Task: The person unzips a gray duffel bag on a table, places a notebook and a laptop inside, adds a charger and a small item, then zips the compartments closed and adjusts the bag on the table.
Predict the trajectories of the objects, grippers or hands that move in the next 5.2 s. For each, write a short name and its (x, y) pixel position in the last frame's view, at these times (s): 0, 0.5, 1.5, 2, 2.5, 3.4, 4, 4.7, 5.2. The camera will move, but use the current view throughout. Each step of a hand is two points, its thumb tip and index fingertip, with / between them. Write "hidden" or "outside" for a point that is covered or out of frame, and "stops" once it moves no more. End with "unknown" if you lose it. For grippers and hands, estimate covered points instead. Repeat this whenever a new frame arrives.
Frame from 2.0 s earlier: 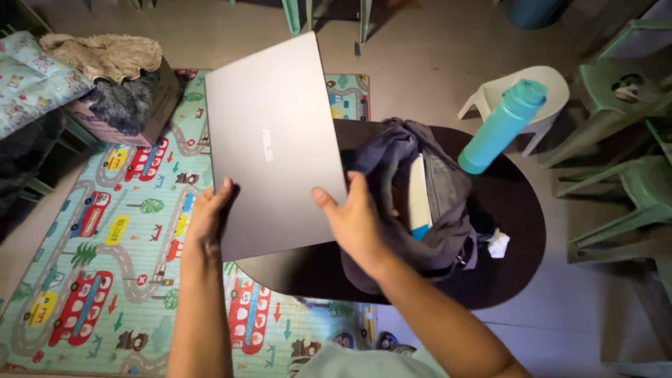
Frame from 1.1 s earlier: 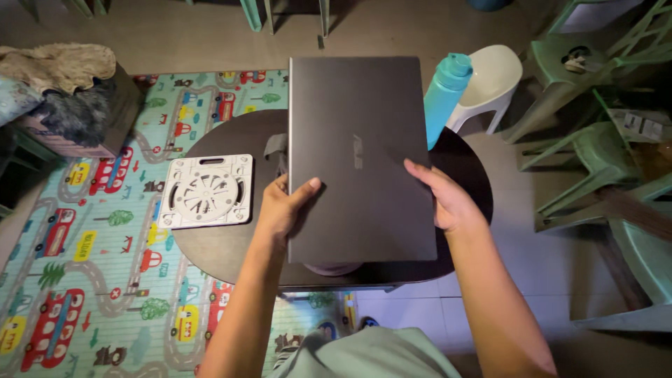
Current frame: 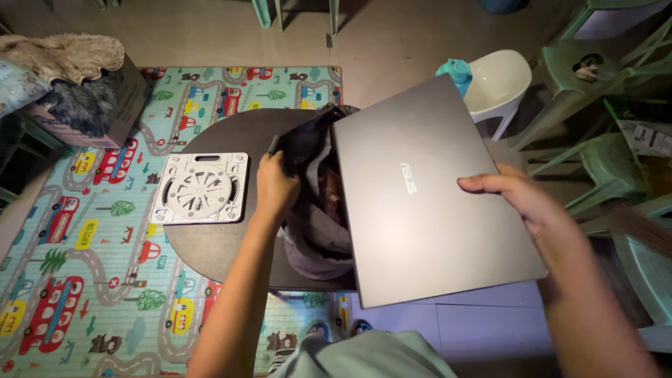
gray ASUS laptop: (425, 194) (388, 187) (386, 174) (424, 121) (386, 102) (345, 170) (337, 185) (334, 184) (323, 181)
gray duffel bag: (320, 200) (312, 199) (301, 188) (323, 191) (329, 204) (336, 221) (343, 227) (344, 227) (335, 224)
left hand: (288, 169)/(282, 148) (292, 178)/(299, 150) (312, 239)/(302, 211) (324, 219)/(285, 188) (280, 192)/(258, 183) (260, 189)/(266, 183) (310, 158)/(309, 135) (330, 110)/(327, 107) (339, 111)/(338, 105)
right hand: (463, 183)/(451, 179) (406, 149)/(403, 154) (408, 147)/(404, 146) (450, 122)/(445, 102) (428, 129)/(431, 86) (389, 154)/(358, 153) (364, 179)/(344, 173) (351, 186)/(330, 184) (334, 190)/(314, 189)

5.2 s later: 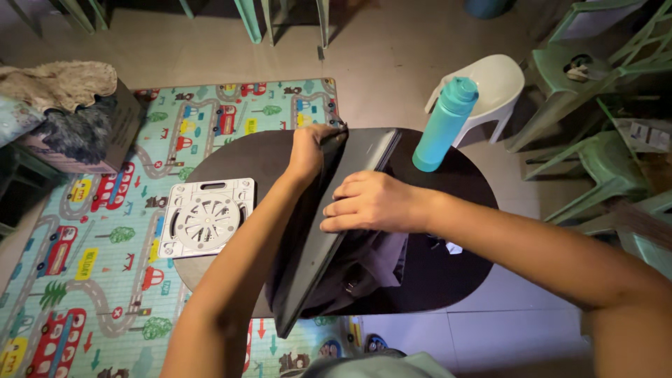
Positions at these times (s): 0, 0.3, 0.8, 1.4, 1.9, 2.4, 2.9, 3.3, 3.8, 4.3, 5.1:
gray ASUS laptop: (334, 215) (324, 213) (338, 170) (330, 184) (328, 181) (328, 185) (323, 187) (325, 188) (327, 196) (331, 194) (327, 206)
gray duffel bag: (346, 252) (345, 254) (353, 243) (348, 242) (343, 235) (344, 230) (340, 226) (350, 231) (348, 240) (342, 246) (343, 250)
left hand: (340, 135)/(338, 129) (332, 145)/(335, 132) (362, 244)/(301, 192) (320, 219)/(310, 223) (313, 215)/(309, 222) (312, 217)/(311, 219) (306, 221)/(305, 217) (297, 215)/(296, 212) (298, 222)/(299, 224) (300, 213)/(298, 215) (257, 211)/(256, 189)
right hand: (347, 223)/(326, 223) (338, 213)/(319, 215) (339, 201)/(328, 196) (400, 135)/(390, 127) (337, 140)/(336, 140) (346, 133)/(343, 139) (350, 133)/(351, 138) (381, 146)/(376, 142) (388, 147)/(387, 139) (401, 159)/(408, 137) (358, 201)/(347, 184)

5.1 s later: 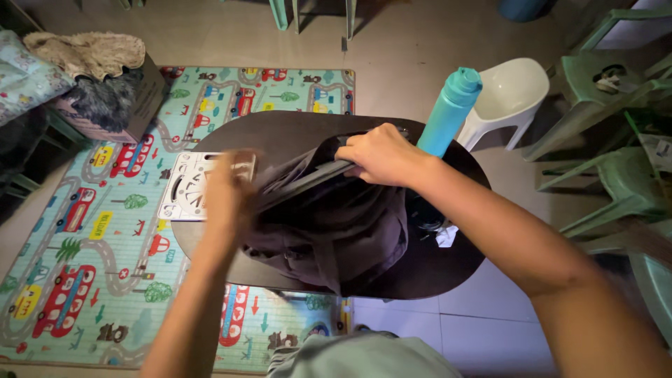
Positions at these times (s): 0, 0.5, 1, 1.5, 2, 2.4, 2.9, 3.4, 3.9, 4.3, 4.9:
gray ASUS laptop: (320, 176) (317, 183) (326, 172) (336, 165) (337, 169) (338, 173) (333, 173) (330, 177) (346, 174) (347, 173) (346, 163)
left hand: (254, 173)/(257, 153) (255, 186)/(248, 185) (272, 173)/(257, 174) (333, 177)/(324, 173) (332, 178)/(322, 177) (334, 184)/(325, 178) (319, 177)/(316, 176) (323, 188)/(312, 181) (340, 184)/(337, 174) (342, 180)/(335, 177) (344, 177)/(336, 164)
right hand: (352, 175)/(343, 157) (358, 177)/(348, 161) (359, 174)/(353, 158) (392, 114)/(380, 101) (392, 145)/(379, 136) (400, 151)/(393, 147) (405, 149)/(405, 146) (410, 153)/(407, 146) (418, 162)/(419, 159) (421, 161)/(419, 161) (417, 161)/(422, 157)

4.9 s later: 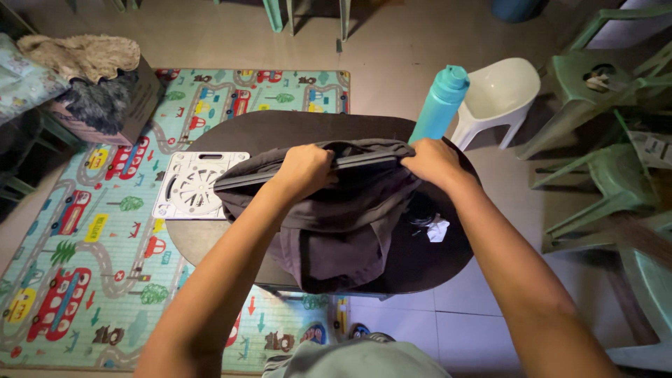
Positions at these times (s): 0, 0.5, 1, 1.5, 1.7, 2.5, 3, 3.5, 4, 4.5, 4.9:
gray ASUS laptop: (336, 164) (336, 162) (314, 163) (315, 164) (313, 164) (315, 177) (310, 181) (309, 187) (308, 173) (310, 165) (302, 169)
left hand: (335, 178)/(326, 165) (341, 172)/(330, 147) (366, 192)/(367, 191) (381, 186)/(384, 170) (382, 187)/(383, 180) (385, 196)/(387, 186) (357, 182)/(360, 168) (355, 190)/(360, 171) (351, 178)/(355, 169) (349, 173)/(357, 161) (348, 178)/(352, 158)
right hand: (406, 161)/(411, 156) (357, 168)/(348, 152) (348, 171)/(345, 154) (348, 172)/(345, 157) (347, 172)/(345, 156) (410, 174)/(402, 168) (407, 184)/(405, 167) (409, 181)/(402, 170) (418, 151)/(410, 142) (403, 144)/(405, 142) (408, 143)/(413, 137)

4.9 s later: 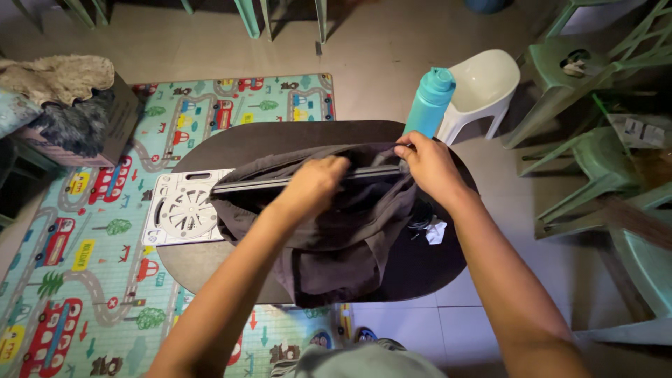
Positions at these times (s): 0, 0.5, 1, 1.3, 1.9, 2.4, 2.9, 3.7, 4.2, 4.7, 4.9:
gray ASUS laptop: (292, 182) (306, 180) (314, 178) (318, 179) (314, 185) (319, 182) (316, 177) (330, 188) (325, 184) (321, 183) (316, 182)
gray duffel bag: (318, 223) (317, 222) (323, 220) (325, 221) (327, 222) (331, 219) (327, 219) (332, 221) (331, 224) stops
left hand: (339, 187)/(343, 167) (224, 197)/(213, 178) (213, 179)/(208, 179) (226, 181)/(222, 181) (273, 174)/(252, 155) (269, 152)/(272, 144) (269, 161)/(277, 145) (357, 149)/(365, 141) (367, 158)/(371, 152) (354, 159)/(355, 153) (310, 158)/(313, 146)
right hand: (397, 147)/(401, 141) (343, 168)/(346, 149) (308, 188)/(297, 171) (314, 188)/(301, 174) (320, 188)/(307, 181) (325, 191)/(308, 173) (327, 186)/(316, 169) (326, 195)/(325, 195) (325, 190)/(319, 180) (317, 191)/(309, 181) (316, 193)/(310, 180)

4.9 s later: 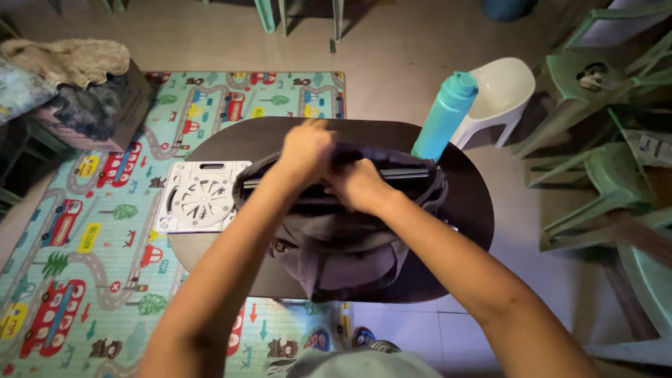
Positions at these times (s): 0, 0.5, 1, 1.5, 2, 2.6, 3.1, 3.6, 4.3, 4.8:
gray ASUS laptop: (331, 178) (330, 174) (330, 168) (330, 167) (329, 166) (335, 168) (334, 162) stops
left hand: (326, 154)/(330, 142) (254, 150)/(255, 151) (260, 156)/(260, 153) (237, 156)/(239, 158) (248, 153)/(248, 152) (359, 189)/(361, 190) (360, 183)/(364, 178) (365, 187)/(365, 175) (360, 173)/(361, 158) (342, 182)/(345, 161)
right hand: (330, 189)/(325, 176) (331, 185)/(334, 171) (337, 179)/(339, 168) (335, 177)/(341, 169) (329, 179)/(334, 164) (371, 174)/(363, 163) (369, 172)/(365, 162) (400, 153)/(400, 132) (411, 140)/(414, 135) (410, 143)/(412, 136)

